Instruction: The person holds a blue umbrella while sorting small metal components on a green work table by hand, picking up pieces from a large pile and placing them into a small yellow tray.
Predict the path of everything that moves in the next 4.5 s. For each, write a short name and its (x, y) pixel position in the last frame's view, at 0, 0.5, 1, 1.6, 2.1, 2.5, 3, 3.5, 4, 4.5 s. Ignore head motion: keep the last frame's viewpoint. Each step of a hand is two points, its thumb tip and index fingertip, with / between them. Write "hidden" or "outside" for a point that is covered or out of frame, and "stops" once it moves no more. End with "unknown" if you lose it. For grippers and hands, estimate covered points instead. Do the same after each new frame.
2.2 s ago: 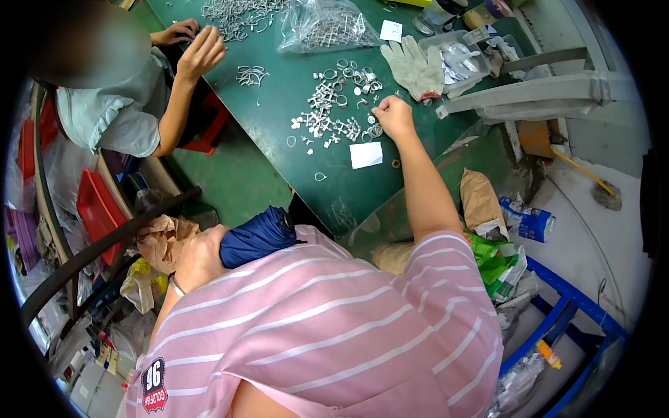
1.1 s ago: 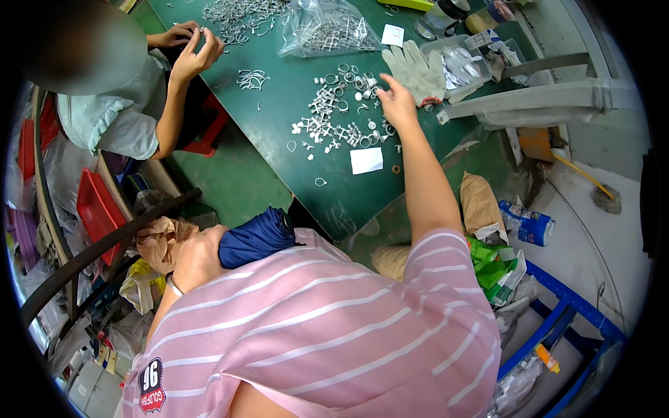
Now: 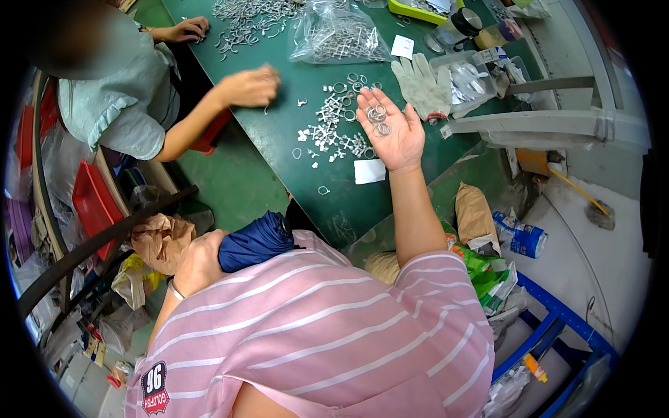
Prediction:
folded blue umbrella: (253, 245) (251, 246) (239, 279) (234, 325) (243, 315) (252, 290) (252, 274) (250, 265) (242, 261) (244, 259)
handful of silver rings: (377, 118) (351, 188) (328, 209) (306, 251) (342, 224) hidden hidden hidden hidden hidden
right hand: (410, 102)/(376, 90) (344, 168)/(337, 176) (343, 189)/(324, 190) (341, 235)/(300, 232) (335, 204)/(330, 201) (355, 149)/(368, 132) (360, 154)/(369, 150) (418, 66)/(421, 65) (438, 1)/(431, 11) (400, 2)/(397, 9)

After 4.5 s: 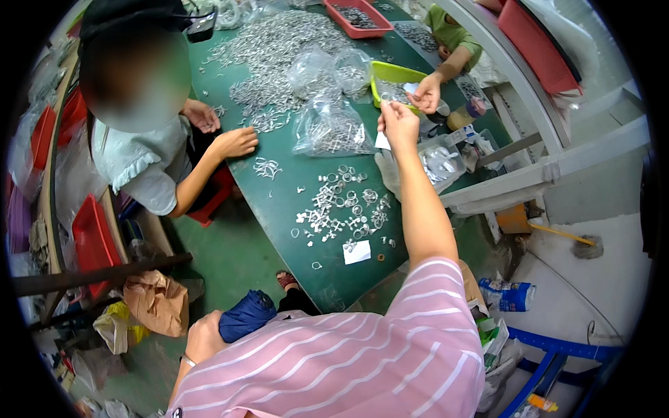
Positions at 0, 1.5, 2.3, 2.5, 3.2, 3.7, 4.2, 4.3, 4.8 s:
folded blue umbrella: (247, 316) (194, 290) (188, 298) (188, 301) (185, 303) (202, 303) (194, 306) (181, 307) (182, 310)
silver ring casting: hidden (231, 280) (238, 287) (237, 292) (235, 291) (251, 296) (245, 300) (269, 260) (422, 140)
left hand: (242, 337)/(224, 320) (217, 305)/(217, 283) (222, 316)/(210, 288) (222, 317)/(212, 289) (221, 322)/(211, 295) (241, 333)/(228, 292) (232, 329)/(219, 294) (220, 328)/(206, 294) (210, 325)/(192, 302)
right hand: (382, 103)/(380, 109) (236, 286)/(229, 284) (243, 286)/(240, 289) (244, 291)/(242, 295) (242, 293)/(242, 292) (257, 296)/(257, 296) (258, 290)/(255, 287) (284, 257)/(280, 256) (427, 146)/(423, 149)

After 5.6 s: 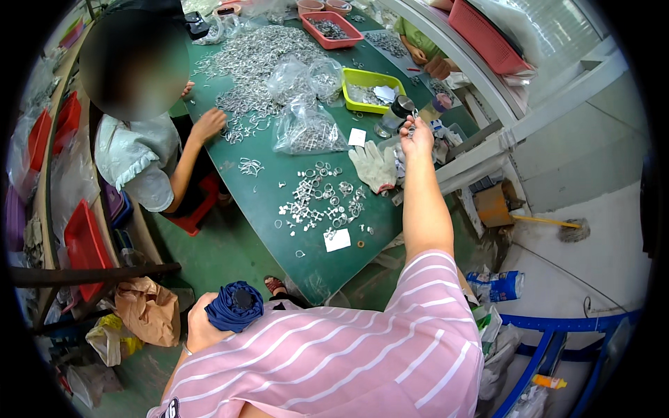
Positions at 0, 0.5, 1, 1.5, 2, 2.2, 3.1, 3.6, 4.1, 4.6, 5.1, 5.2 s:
folded blue umbrella: (234, 307) (247, 301) (247, 303) (249, 314) (246, 322) (246, 324) (246, 319) (248, 319) (250, 319) stops
silver ring casting: (413, 115) (429, 101) hidden hidden hidden hidden hidden hidden hidden hidden hidden hidden
right hand: (419, 117)/(416, 116) (431, 103)/(429, 104) (419, 94)/(418, 93) (356, 214)/(351, 214) (328, 198)/(331, 197) (338, 196)/(339, 198) (337, 209)/(342, 207) (326, 240)/(332, 234) (333, 235)/(339, 227) (325, 252)/(328, 247) (317, 261)/(325, 255) (317, 257)/(325, 251)

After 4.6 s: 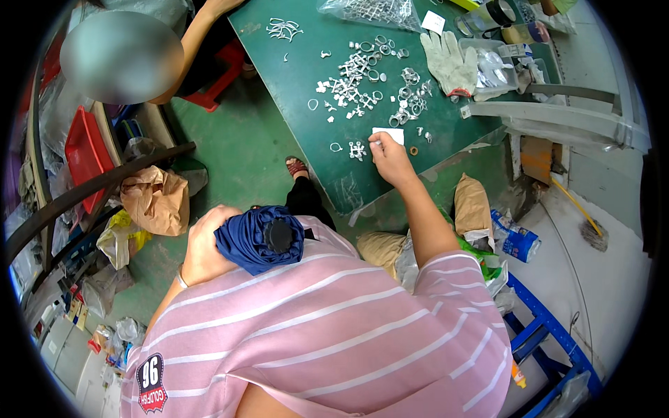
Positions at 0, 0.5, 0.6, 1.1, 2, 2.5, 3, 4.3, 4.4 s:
folded blue umbrella: (261, 239) (263, 240) (263, 241) (264, 234) (254, 221) (248, 216) (249, 215) (253, 232) (255, 233)
left hand: (252, 243)/(241, 220) (252, 243)/(241, 221) (253, 242)/(241, 221) (256, 244)/(244, 220) (253, 233)/(238, 210) (251, 226)/(235, 205) (250, 226)/(236, 203) (251, 238)/(240, 214) (254, 238)/(242, 215)
right hand: (366, 149)/(371, 144) (354, 159)/(366, 153) (355, 154)/(366, 147) (364, 112)/(375, 107) (462, 17)/(468, 17) outside/(481, 1) outside (412, 80)/(418, 80) (426, 92)/(432, 94)

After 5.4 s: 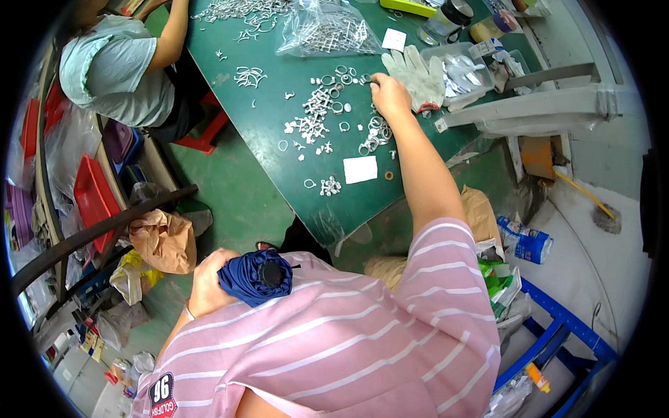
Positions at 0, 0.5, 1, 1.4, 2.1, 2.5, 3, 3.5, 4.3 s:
folded blue umbrella: (256, 277) (254, 276) (253, 275) (253, 275) (252, 275) (252, 274) (251, 273) (252, 262) (245, 259)
small stack of silver rings: hidden hidden (338, 106) (340, 98) (379, 74) (389, 69) (380, 76) stops
right hand: (373, 89)/(374, 83) (349, 76)/(347, 71) (343, 108)/(343, 103) (343, 107)/(344, 102) (374, 81)/(381, 81) (386, 73)/(391, 73) (382, 76)/(384, 72) (329, 82)/(340, 84) (373, 108)/(376, 100)

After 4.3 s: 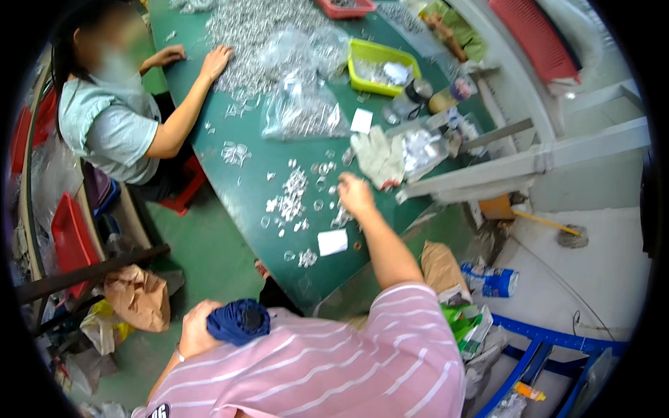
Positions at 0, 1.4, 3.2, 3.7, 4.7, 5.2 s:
folded blue umbrella: (238, 322) hidden (244, 338) (247, 340) (245, 341) (249, 325)
silver metal ring: hidden hidden (344, 215) (346, 215) (295, 244) (240, 296)
right hand: (343, 185)/(345, 177) (352, 180)/(358, 177) (346, 221)/(345, 213) (349, 216)/(345, 216) (297, 243)/(293, 238) (241, 302)/(234, 295)

